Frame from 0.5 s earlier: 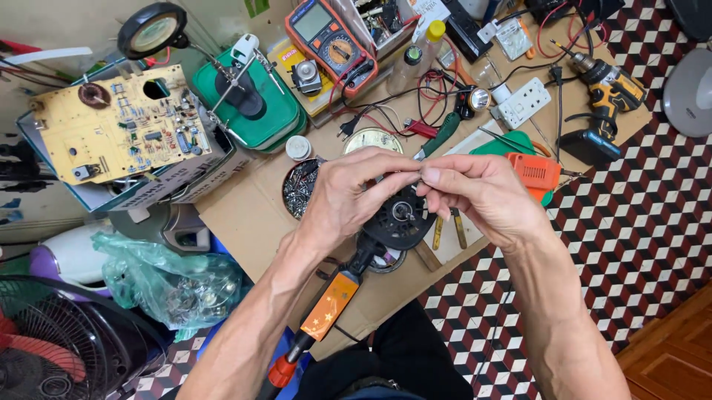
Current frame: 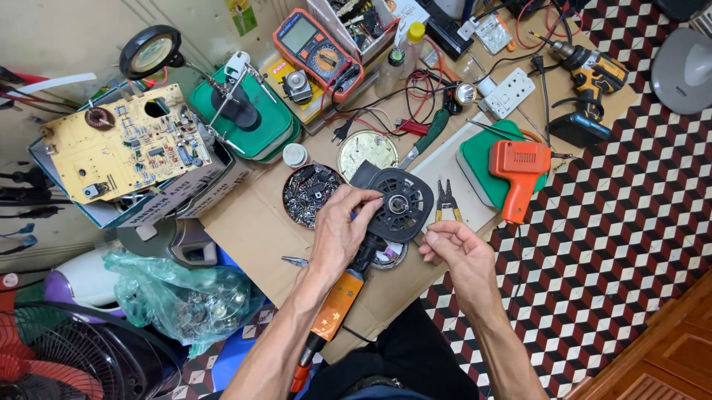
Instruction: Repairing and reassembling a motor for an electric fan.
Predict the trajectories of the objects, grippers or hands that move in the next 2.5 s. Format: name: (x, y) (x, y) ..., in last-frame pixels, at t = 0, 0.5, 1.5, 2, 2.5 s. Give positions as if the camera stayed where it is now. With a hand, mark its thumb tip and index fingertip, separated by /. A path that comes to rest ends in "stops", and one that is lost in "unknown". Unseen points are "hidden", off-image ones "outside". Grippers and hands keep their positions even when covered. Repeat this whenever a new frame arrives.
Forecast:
thin short wire: (404, 214) (408, 208) (399, 205) (404, 204) (398, 200)
right hand: (433, 235)/(429, 227) (434, 215)/(434, 209) (421, 220)/(424, 215) (425, 217)/(424, 211) (413, 209)/(415, 205)

